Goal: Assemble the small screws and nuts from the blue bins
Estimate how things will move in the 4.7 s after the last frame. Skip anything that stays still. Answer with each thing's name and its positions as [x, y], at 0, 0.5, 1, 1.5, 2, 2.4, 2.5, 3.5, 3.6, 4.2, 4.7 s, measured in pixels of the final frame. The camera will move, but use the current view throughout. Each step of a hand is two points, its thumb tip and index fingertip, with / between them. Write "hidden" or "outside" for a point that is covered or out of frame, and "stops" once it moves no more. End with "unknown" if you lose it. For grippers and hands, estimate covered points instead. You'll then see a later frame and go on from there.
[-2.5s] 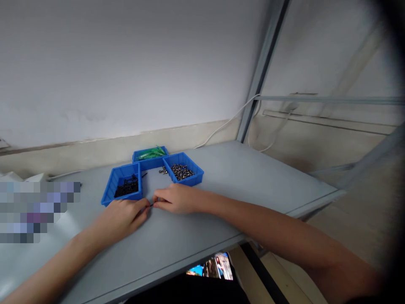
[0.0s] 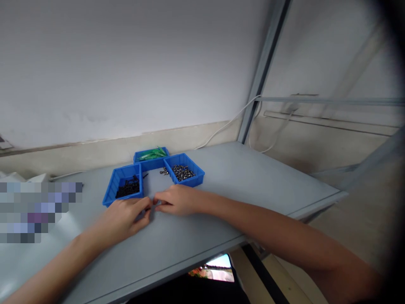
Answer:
left hand: [148, 213]/[148, 215] [151, 212]/[149, 216] [149, 212]/[147, 216] [146, 212]/[148, 213] [147, 213]/[146, 215] [147, 212]/[146, 214] [147, 212]/[147, 214] [146, 209]/[149, 208] [145, 208]/[149, 206] stops

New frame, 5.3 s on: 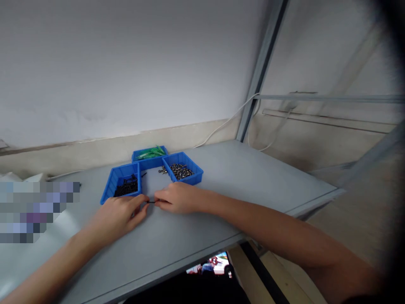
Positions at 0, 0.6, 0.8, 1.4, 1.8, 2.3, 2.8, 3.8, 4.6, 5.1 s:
left hand: [146, 207]/[147, 205] [147, 210]/[144, 213] [147, 208]/[147, 207] [146, 213]/[149, 214] [149, 210]/[150, 210] [147, 210]/[144, 215] [145, 209]/[144, 211] [146, 206]/[145, 208] [148, 205]/[144, 211] [150, 207]/[145, 211]

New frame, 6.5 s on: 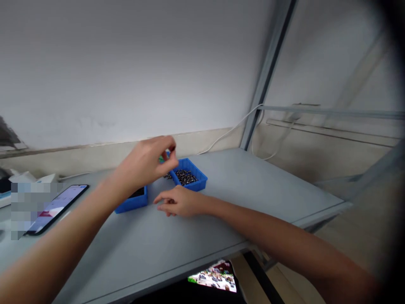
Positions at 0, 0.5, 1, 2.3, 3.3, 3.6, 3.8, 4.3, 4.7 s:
small black screw: [170, 153] hidden hidden [158, 210] [159, 208] stops
left hand: [171, 155]/[173, 155] [157, 202]/[152, 205] [157, 214]/[155, 214] [156, 216]/[153, 218] [157, 212]/[152, 216] [156, 212]/[150, 216] [157, 215]/[151, 217] [158, 213]/[155, 213] [158, 211]/[156, 213]
right hand: [159, 209]/[152, 206] [160, 217]/[158, 212] [161, 213]/[169, 214] [165, 210]/[167, 211] [165, 210]/[166, 212] [165, 210]/[167, 213] [165, 209]/[166, 211] stops

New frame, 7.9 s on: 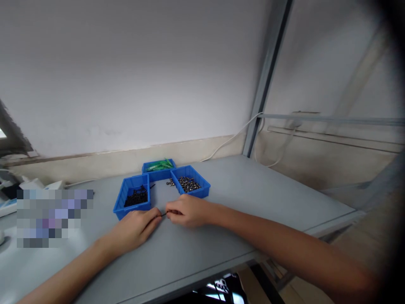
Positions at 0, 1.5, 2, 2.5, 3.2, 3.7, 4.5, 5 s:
small black screw: hidden hidden hidden hidden [152, 224] [138, 251] hidden hidden
left hand: [160, 219]/[160, 224] [137, 196]/[133, 203] [135, 196]/[132, 203] [136, 196]/[132, 204] [158, 230]/[155, 236] [136, 277]/[144, 259] [149, 224]/[139, 239] [151, 238]/[134, 261]

